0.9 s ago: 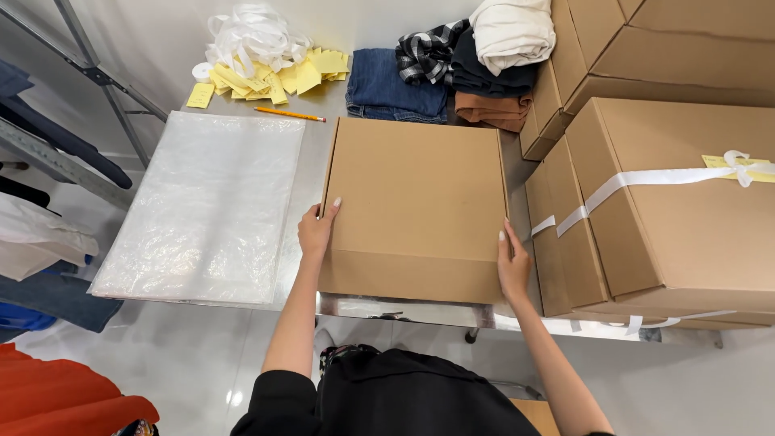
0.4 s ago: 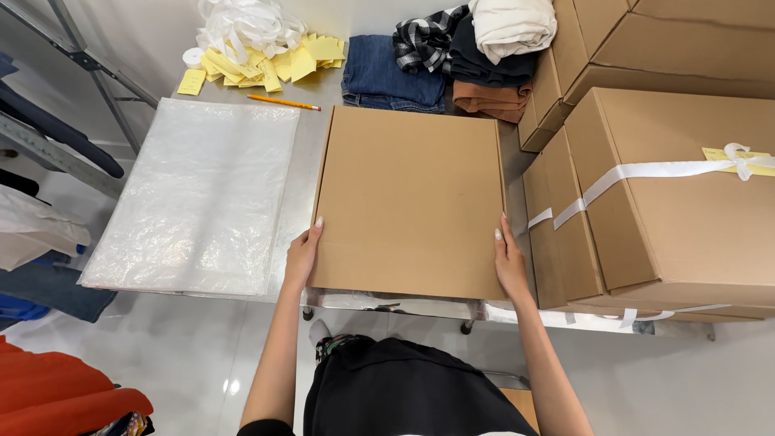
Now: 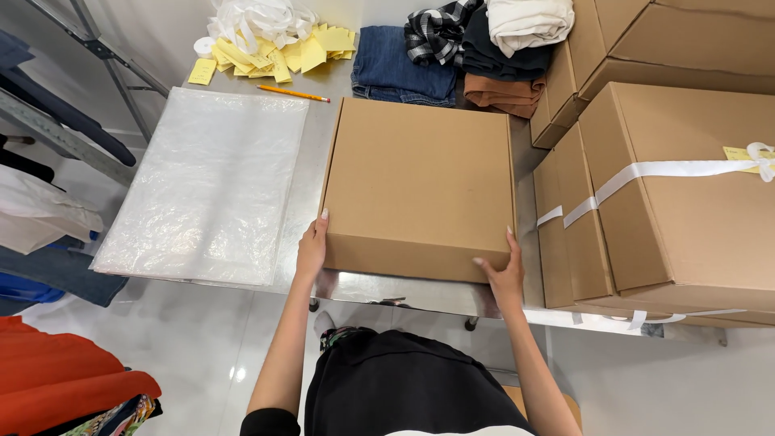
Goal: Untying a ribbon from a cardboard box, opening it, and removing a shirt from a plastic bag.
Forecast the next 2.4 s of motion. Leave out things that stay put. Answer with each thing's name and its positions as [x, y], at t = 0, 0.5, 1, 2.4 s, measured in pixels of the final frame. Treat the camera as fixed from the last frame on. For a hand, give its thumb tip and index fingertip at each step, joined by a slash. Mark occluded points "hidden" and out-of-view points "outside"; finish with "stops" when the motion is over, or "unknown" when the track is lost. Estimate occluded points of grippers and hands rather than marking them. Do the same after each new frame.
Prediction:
plain flat brown cardboard box: [419, 185] [422, 176] [428, 136] outside
left hand: [329, 207]/[327, 217] [336, 204]/[328, 222] [316, 190]/[328, 199] outside
right hand: [474, 254]/[509, 227] [473, 260]/[514, 234] [528, 218]/[559, 202] outside

